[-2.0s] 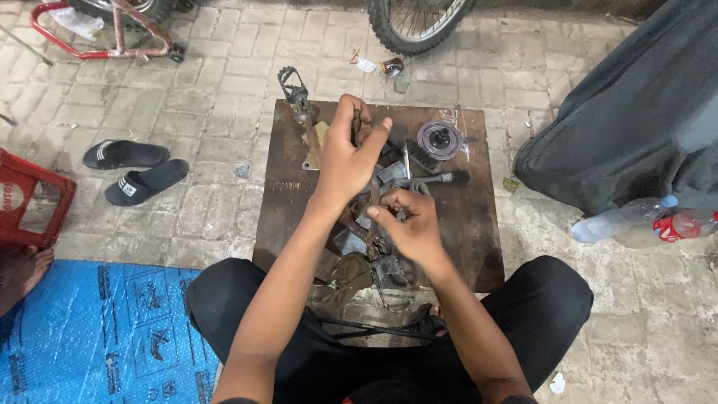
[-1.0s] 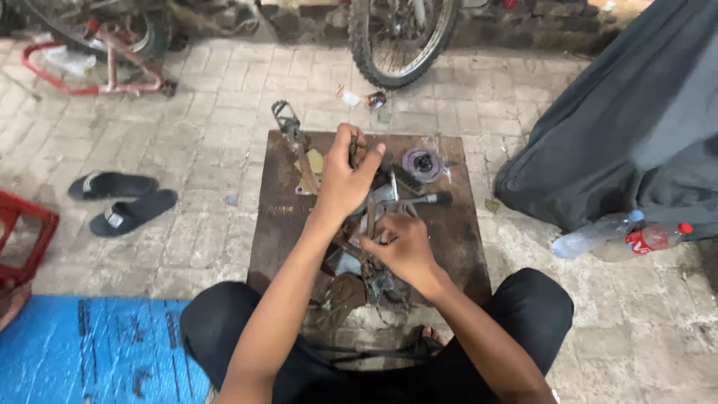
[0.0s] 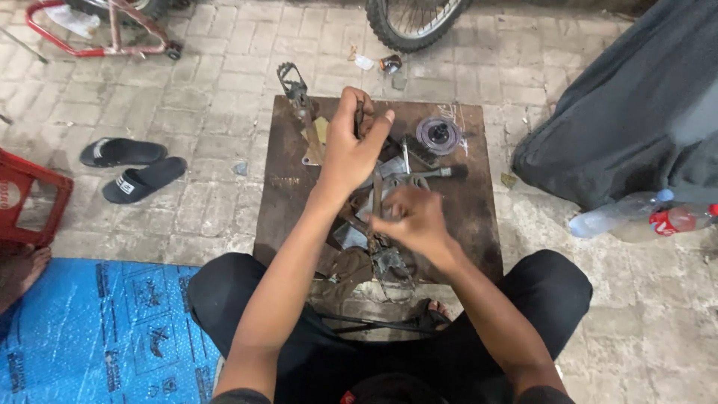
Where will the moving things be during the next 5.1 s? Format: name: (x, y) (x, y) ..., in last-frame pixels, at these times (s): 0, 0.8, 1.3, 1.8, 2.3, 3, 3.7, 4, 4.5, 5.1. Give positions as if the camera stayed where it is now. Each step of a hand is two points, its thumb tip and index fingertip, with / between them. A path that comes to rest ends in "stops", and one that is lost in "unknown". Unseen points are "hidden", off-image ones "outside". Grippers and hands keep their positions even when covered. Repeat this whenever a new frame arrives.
small dark piece of sandpaper: (392, 213) (394, 215) (407, 203) (404, 204) (396, 213) (399, 211) (413, 213) (411, 213) (402, 216) (396, 217)
right hand: (367, 215)/(388, 212) (375, 223)/(386, 219) (377, 201)/(381, 203) (375, 210)/(383, 210) (371, 223)/(384, 219) (374, 217)/(382, 214) (389, 222)/(393, 220) (384, 218)/(388, 212) (382, 212)/(376, 220) (369, 215)/(375, 222)

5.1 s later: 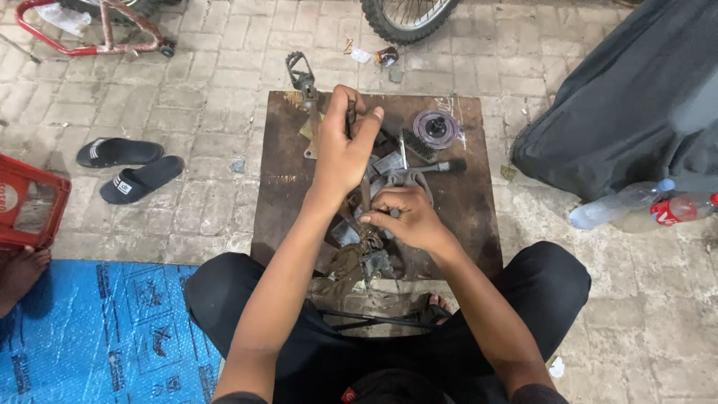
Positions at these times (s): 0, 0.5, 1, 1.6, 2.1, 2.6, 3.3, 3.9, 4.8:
grey rag: (404, 180) (404, 180) (390, 200) (387, 195) (398, 192) (366, 210) (364, 204) (362, 208) (357, 210)
small dark piece of sandpaper: (392, 212) (398, 210) (421, 200) (418, 195) (446, 188) (394, 218) (388, 220) (386, 219) (393, 230)
right hand: (364, 211)/(370, 218) (375, 209)/(368, 214) (401, 208)/(405, 205) (396, 199)/(398, 196) (421, 188)/(425, 184) (368, 221)/(380, 212) (362, 209)/(374, 211) (365, 214)/(379, 214) (363, 230)/(385, 232)

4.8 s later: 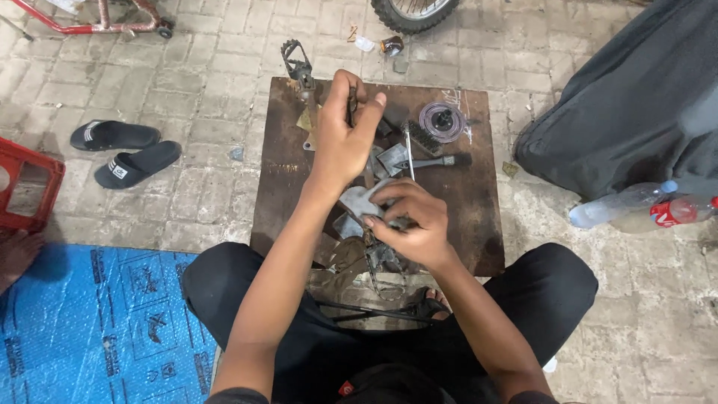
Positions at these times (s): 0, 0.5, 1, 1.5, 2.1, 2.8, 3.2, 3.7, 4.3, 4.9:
grey rag: (361, 201) (372, 210) (400, 205) (398, 188) stops
small dark piece of sandpaper: (397, 222) (401, 216) (450, 196) (386, 223) (389, 222) (390, 218) (390, 219) (392, 214) (397, 188) (398, 206)
right hand: (366, 221)/(389, 224) (380, 223)/(395, 225) (415, 186)/(424, 191) (366, 224)/(375, 221) (368, 225)/(378, 221) (370, 217)/(378, 220) (370, 218)/(381, 219) (369, 214)/(377, 199) (370, 195)/(375, 182) (369, 203)/(377, 205)

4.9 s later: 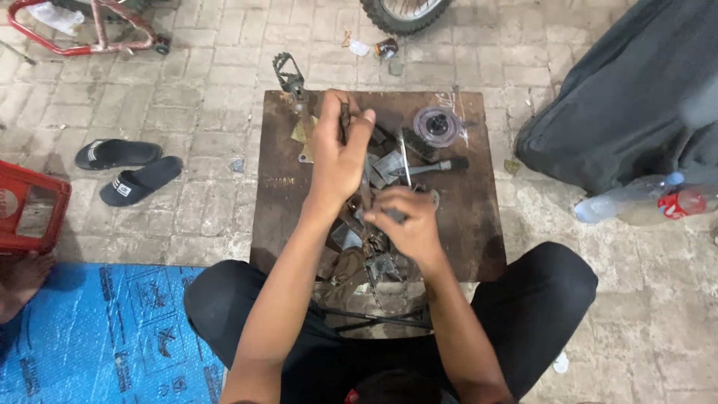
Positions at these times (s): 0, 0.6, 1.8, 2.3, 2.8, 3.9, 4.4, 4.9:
small dark piece of sandpaper: (393, 214) (389, 219) (371, 207) (388, 211) (389, 200) (389, 209) (395, 209) (410, 201)
right hand: (363, 212)/(371, 214) (365, 207)/(363, 214) (361, 196)/(373, 220) (361, 198)/(365, 216) (361, 204)/(380, 207) (374, 190)/(373, 212) (384, 189)/(381, 216) (392, 190)/(388, 193)

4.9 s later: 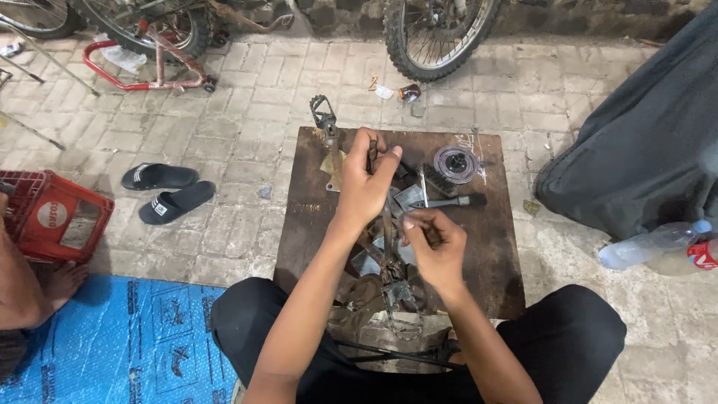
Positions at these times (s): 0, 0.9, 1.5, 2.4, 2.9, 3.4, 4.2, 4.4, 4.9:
small dark piece of sandpaper: (426, 232) (419, 234) (403, 237) (402, 237) (404, 240) (403, 242) (404, 243) (415, 232) (406, 241)
right hand: (409, 221)/(406, 223) (394, 232)/(399, 225) (381, 234)/(386, 236) (380, 233)/(386, 240) (381, 240)/(391, 244) (380, 241)/(387, 241) (385, 253)/(399, 253) (390, 230)/(401, 234) (379, 250)/(391, 245)

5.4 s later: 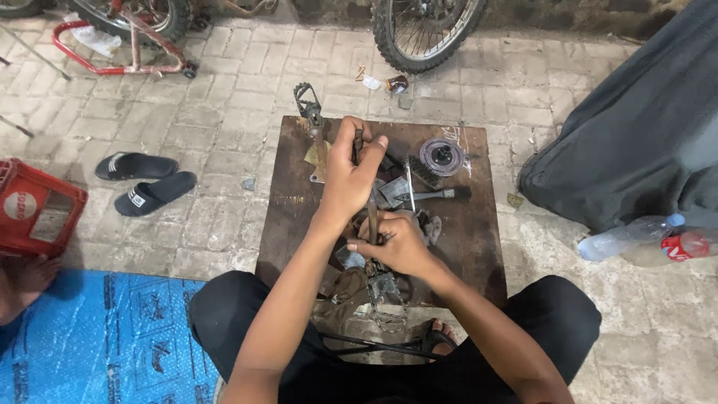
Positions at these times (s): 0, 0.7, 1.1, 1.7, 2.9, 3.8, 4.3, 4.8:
small dark piece of sandpaper: (379, 238) (378, 230) (383, 234) (384, 232) (399, 234) (404, 225) (395, 229) (393, 233)
right hand: (351, 245)/(366, 247) (355, 233)/(364, 238) (357, 232)/(360, 238) (375, 229)/(382, 209) (371, 242)/(383, 242) (385, 234)/(386, 235) (370, 237)/(377, 238) (370, 233)/(382, 247)

